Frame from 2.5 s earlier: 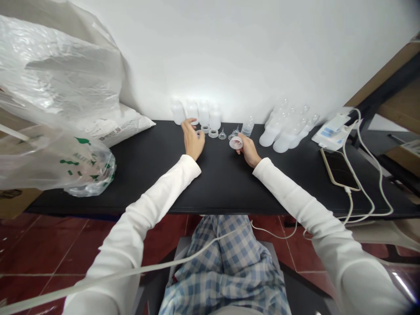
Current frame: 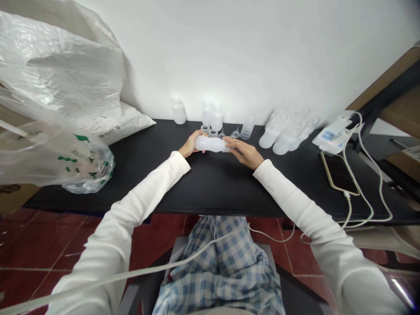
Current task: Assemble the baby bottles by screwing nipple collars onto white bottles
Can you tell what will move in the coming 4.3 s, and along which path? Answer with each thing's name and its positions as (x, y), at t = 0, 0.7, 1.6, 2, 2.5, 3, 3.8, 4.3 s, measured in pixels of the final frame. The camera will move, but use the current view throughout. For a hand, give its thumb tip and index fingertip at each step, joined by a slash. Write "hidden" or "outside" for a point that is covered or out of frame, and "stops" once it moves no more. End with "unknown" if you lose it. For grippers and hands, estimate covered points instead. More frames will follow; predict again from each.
white baby bottle: (208, 144) (209, 142) (211, 142) (218, 147) (219, 143) (221, 150) (223, 145) (225, 145)
white collar with nipple: (225, 146) (226, 141) (229, 142) (234, 147) (234, 144) (236, 150) (240, 146) (241, 144)
left hand: (205, 126)/(207, 141) (206, 128)/(208, 140) (205, 129)/(209, 140) (215, 140)/(217, 140) (219, 139)/(219, 137) (223, 152)/(221, 143) (225, 154)/(225, 137) (225, 152)/(228, 140)
right hand: (228, 152)/(224, 148) (232, 146)/(225, 144) (228, 147)/(230, 136) (235, 139)/(236, 150) (233, 140)/(231, 139) (237, 139)/(233, 147) (243, 135)/(236, 143) (245, 134)/(236, 138)

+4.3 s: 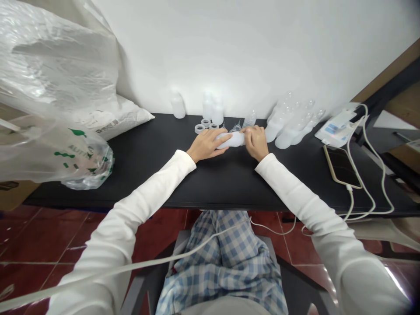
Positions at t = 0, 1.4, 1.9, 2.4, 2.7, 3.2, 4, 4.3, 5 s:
white baby bottle: (227, 139) (198, 121) (211, 130) (216, 136) (212, 136) (210, 136) (222, 145) (213, 136) (219, 141)
white collar with nipple: (243, 138) (208, 108) (230, 126) (233, 135) (228, 139) (226, 138) (241, 143) (229, 132) (236, 141)
clear bottle cap: (251, 118) (251, 119) (248, 126) (243, 131) (237, 139) (234, 138) (247, 143) (237, 130) (243, 140)
left hand: (227, 147)/(230, 134) (192, 113)/(193, 122) (212, 124)/(210, 129) (215, 129)/(213, 132) (211, 128)/(209, 132) (208, 120)/(208, 132) (226, 150)/(221, 139) (212, 124)/(211, 132) (220, 139)/(216, 134)
right hand: (248, 128)/(238, 132) (250, 120)/(252, 106) (250, 125)/(250, 121) (244, 129)/(245, 125) (230, 145)/(235, 135) (229, 145)/(235, 137) (250, 118)/(238, 139) (235, 134)/(236, 126) (241, 128)/(245, 137)

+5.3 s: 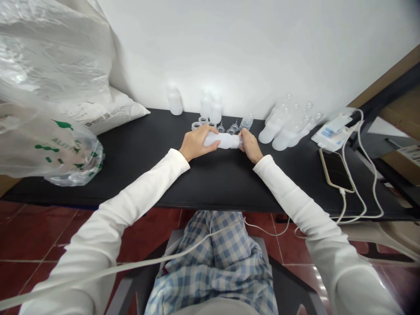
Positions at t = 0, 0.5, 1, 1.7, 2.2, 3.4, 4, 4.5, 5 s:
white baby bottle: (217, 140) (216, 143) (218, 140) (289, 72) (269, 114) (264, 120) stops
white collar with nipple: (234, 142) (233, 143) (235, 140) (316, 54) hidden hidden hidden hidden hidden
clear bottle cap: (241, 142) (242, 142) (242, 140) (341, 38) hidden hidden hidden hidden hidden
white collar ring: (196, 126) (196, 126) (196, 126) (196, 126) (196, 126) (211, 127) (221, 129) (226, 131) (226, 133)
left hand: (220, 139)/(215, 133) (208, 127)/(212, 138) (214, 137)/(215, 131) (183, 121)/(177, 108) (195, 125)/(199, 116) (217, 128)/(214, 127) (217, 122)/(219, 126) (229, 133)/(228, 130) (228, 134)/(223, 131)
right hand: (243, 125)/(239, 138) (238, 133)/(238, 138) (239, 128)/(240, 138) (339, 17)/(338, 32) (263, 89)/(275, 89) (230, 138)/(227, 134) (224, 134)/(222, 132) (227, 133)/(234, 128) (226, 133)/(229, 133)

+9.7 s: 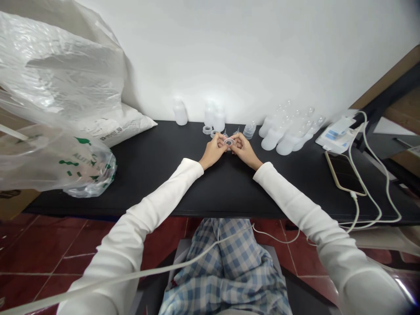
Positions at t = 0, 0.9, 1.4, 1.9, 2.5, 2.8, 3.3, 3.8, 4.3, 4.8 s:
white baby bottle: (180, 114) (180, 114) (180, 114) (180, 114) (175, 108) (176, 115) (216, 142) (212, 147) (218, 149) (216, 146)
white collar ring: (228, 142) (229, 144) (229, 141) (237, 142) (238, 143) (236, 142) (229, 142) (227, 149) (233, 148) (231, 143)
clear silicone nipple: (228, 142) (229, 146) (230, 141) (237, 143) (239, 143) (236, 143) (234, 142) (233, 149) (235, 146) (236, 143)
left hand: (229, 144)/(225, 141) (230, 144)/(227, 142) (229, 140)/(226, 136) (192, 130)/(184, 111) (185, 117)/(167, 105) (184, 122)/(168, 111) (208, 148)/(221, 137) (208, 133)/(211, 141) (214, 136)/(214, 143) (212, 133)/(213, 140)
right hand: (226, 143)/(230, 141) (228, 140)/(233, 143) (234, 135)/(234, 138) (240, 133)/(235, 139) (239, 131)/(233, 140) (236, 131)/(233, 139) (231, 145)/(232, 135) (229, 157)/(229, 141) (234, 138)/(230, 143) (229, 153)/(229, 141)

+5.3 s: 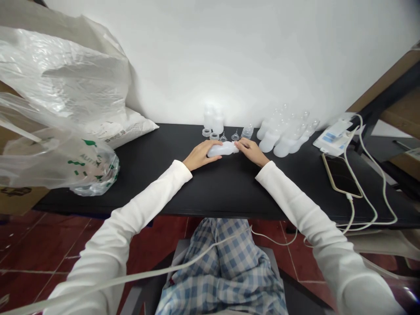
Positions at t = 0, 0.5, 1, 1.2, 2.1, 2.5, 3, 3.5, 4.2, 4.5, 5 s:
white baby bottle: (220, 150) (217, 141) (215, 140) (216, 140) (214, 146) (208, 150) (215, 154) (215, 148) (222, 155) (223, 144) (243, 136)
white collar ring: (235, 147) (231, 138) (228, 135) (228, 137) (229, 142) (224, 150) (230, 153) (230, 144) (237, 152) (234, 135) (244, 131)
clear silicone nipple: (235, 141) (237, 137) (234, 134) (234, 136) (234, 140) (231, 149) hidden hidden hidden (239, 132) hidden
clear bottle cap: (248, 131) (248, 131) (248, 132) (251, 126) (239, 140) (233, 149) (237, 153) (237, 142) (244, 151) (240, 131) (246, 127)
left hand: (221, 157)/(222, 145) (216, 148)/(217, 139) (214, 147)/(215, 138) (214, 147)/(215, 138) (216, 149)/(214, 141) (206, 137)/(209, 145) (211, 143)/(215, 148) (209, 138)/(213, 143) (220, 151)/(220, 148) (222, 151)/(220, 142) (225, 159)/(226, 155)
right hand: (234, 142)/(238, 150) (248, 133)/(243, 125) (245, 137)/(244, 126) (248, 132)/(249, 119) (234, 148)/(237, 136) (228, 157)/(231, 144) (231, 144)/(236, 156) (236, 138)/(232, 142) (238, 139)/(241, 151) (238, 135)/(236, 134) (235, 140)/(248, 120)

